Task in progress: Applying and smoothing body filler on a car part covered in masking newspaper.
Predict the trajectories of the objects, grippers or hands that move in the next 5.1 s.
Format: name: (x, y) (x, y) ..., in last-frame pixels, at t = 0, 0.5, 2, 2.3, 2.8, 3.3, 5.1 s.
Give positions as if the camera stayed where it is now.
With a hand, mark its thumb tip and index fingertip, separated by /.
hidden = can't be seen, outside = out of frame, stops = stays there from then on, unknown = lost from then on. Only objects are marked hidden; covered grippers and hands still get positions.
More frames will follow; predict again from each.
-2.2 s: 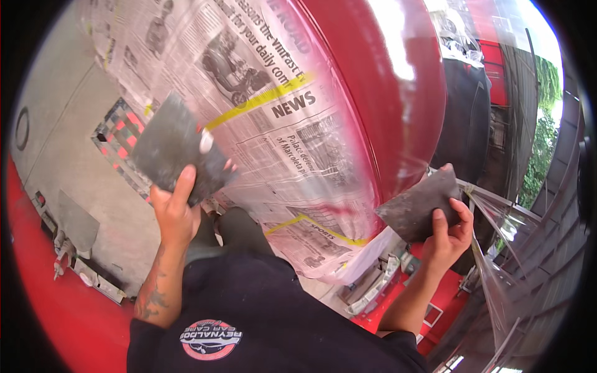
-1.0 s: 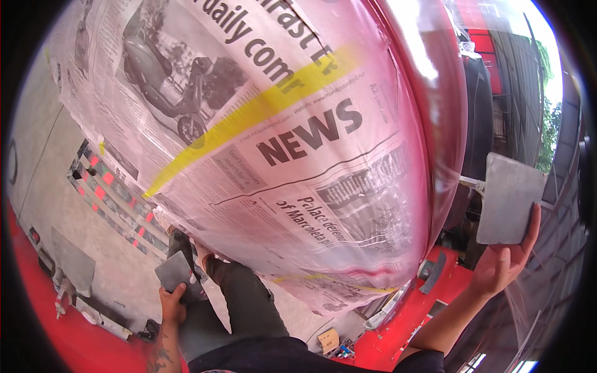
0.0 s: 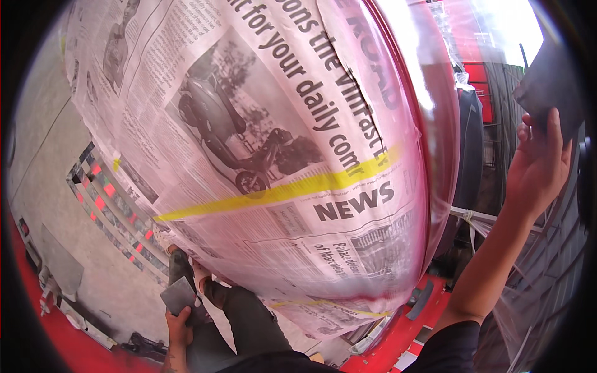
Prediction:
metal plate with body filler: (185, 302) (181, 301) (174, 292) (170, 290) (168, 289) (168, 289) hidden
metal filler spreader: (552, 82) (528, 40) outside outside outside outside outside
left hand: (189, 309)/(184, 298) (185, 308)/(181, 298) (172, 297)/(172, 288) (169, 295)/(169, 286) stops
right hand: (550, 119)/(550, 104) (532, 74)/(529, 65) outside outside outside outside unknown

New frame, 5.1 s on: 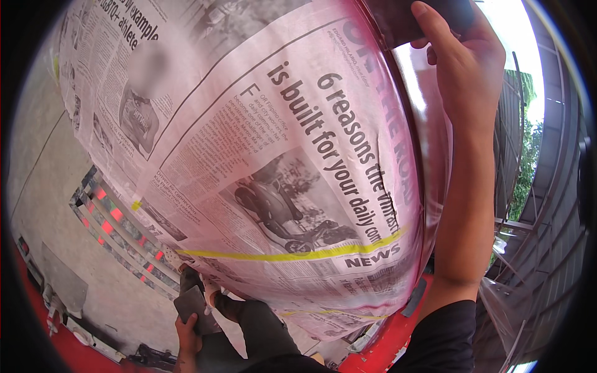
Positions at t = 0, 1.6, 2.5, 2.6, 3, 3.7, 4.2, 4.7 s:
metal filler spreader: (417, 11) (407, 6) (421, 21) (419, 21) (416, 23) (451, 35) (427, 38) (421, 37)
right hand: (424, 5)/outside (413, 1)/outside (430, 20)/(438, 2) (428, 19)/(436, 0) (425, 19)/outside (453, 43)/(461, 39) (432, 43)/(439, 32) (431, 38)/(437, 22)

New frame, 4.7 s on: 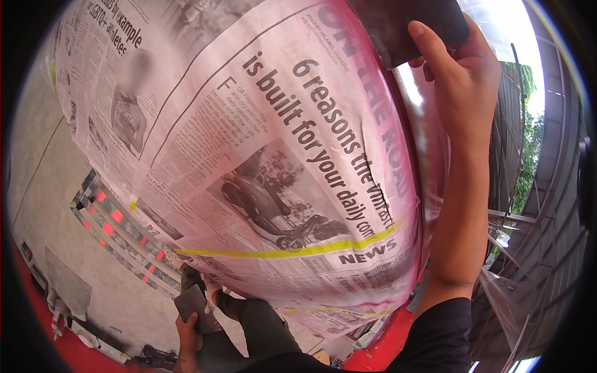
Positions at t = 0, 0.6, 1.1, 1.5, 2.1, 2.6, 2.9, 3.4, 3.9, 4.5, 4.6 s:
metal filler spreader: (409, 21) (457, 35) (414, 20) (409, 20) (436, 20) (437, 39) (424, 39) (419, 37) (427, 36) (418, 35) (416, 35)
right hand: (419, 22)/(424, 5) (462, 50)/(466, 48) (422, 21)/outside (419, 17)/outside (445, 28)/(448, 8) (443, 51)/(449, 42) (432, 52)/(439, 42) (423, 46)/(432, 33) (429, 44)/(439, 39) (422, 42)/(430, 34) (420, 43)/(433, 36)

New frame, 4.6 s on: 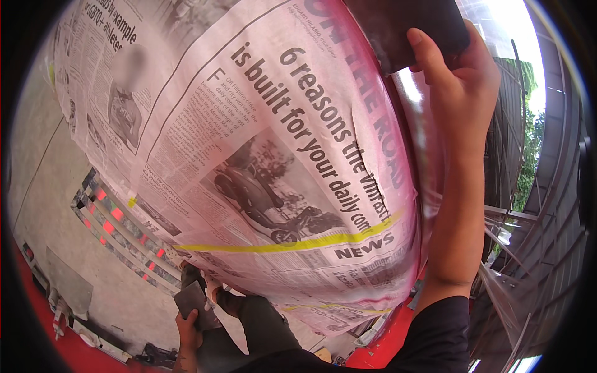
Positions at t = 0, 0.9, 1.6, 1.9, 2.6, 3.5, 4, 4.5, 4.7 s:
metal filler spreader: (408, 25) (410, 24) (421, 23) (414, 23) (409, 26) (463, 52) (424, 53) (415, 48) (415, 46)
right hand: (411, 33)/(425, 26) (420, 34)/(423, 27) (423, 30)/(431, 23) (419, 33)/(428, 26) (413, 35)/(422, 26) (473, 78)/(474, 73) (440, 73)/(441, 56) (429, 65)/(431, 51) (427, 63)/(433, 49)

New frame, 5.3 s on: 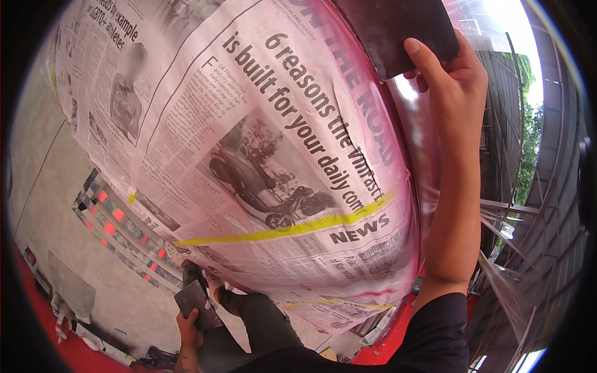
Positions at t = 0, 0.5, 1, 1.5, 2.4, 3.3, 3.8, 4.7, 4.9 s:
metal plate with body filler: (197, 305) (197, 305) (211, 256) (314, 211) (205, 284) (203, 302) stops
metal filler spreader: (399, 28) (413, 28) (470, 159) (447, 211) (506, 116) (444, 89) (421, 77) (427, 70) (425, 69)
left hand: (195, 309)/(195, 303) (195, 310)/(195, 303) (206, 269)/(212, 241) (316, 243)/(317, 173) (208, 292)/(205, 278) (202, 304)/(204, 303) stops
right hand: (407, 42)/(416, 30) (417, 47)/(427, 37) (482, 194)/(467, 178) (447, 251)/(446, 215) (491, 157)/(495, 143) (445, 99)/(458, 89) (434, 72)/(447, 44) (432, 71)/(443, 44) (434, 64)/(445, 38)

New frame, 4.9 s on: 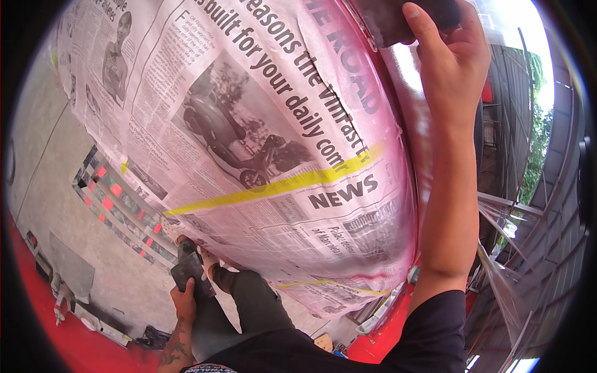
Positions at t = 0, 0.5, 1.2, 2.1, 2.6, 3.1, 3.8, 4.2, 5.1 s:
metal filler spreader: (408, 11) (394, 8) (410, 9) (421, 7) (406, 17) (400, 19) (422, 36) (412, 37) (414, 32)
right hand: (415, 3)/outside outside (420, 7)/outside outside (419, 20)/outside (413, 21)/(427, 1) (430, 48)/(448, 36) (423, 50)/(438, 37) (422, 42)/(441, 29)

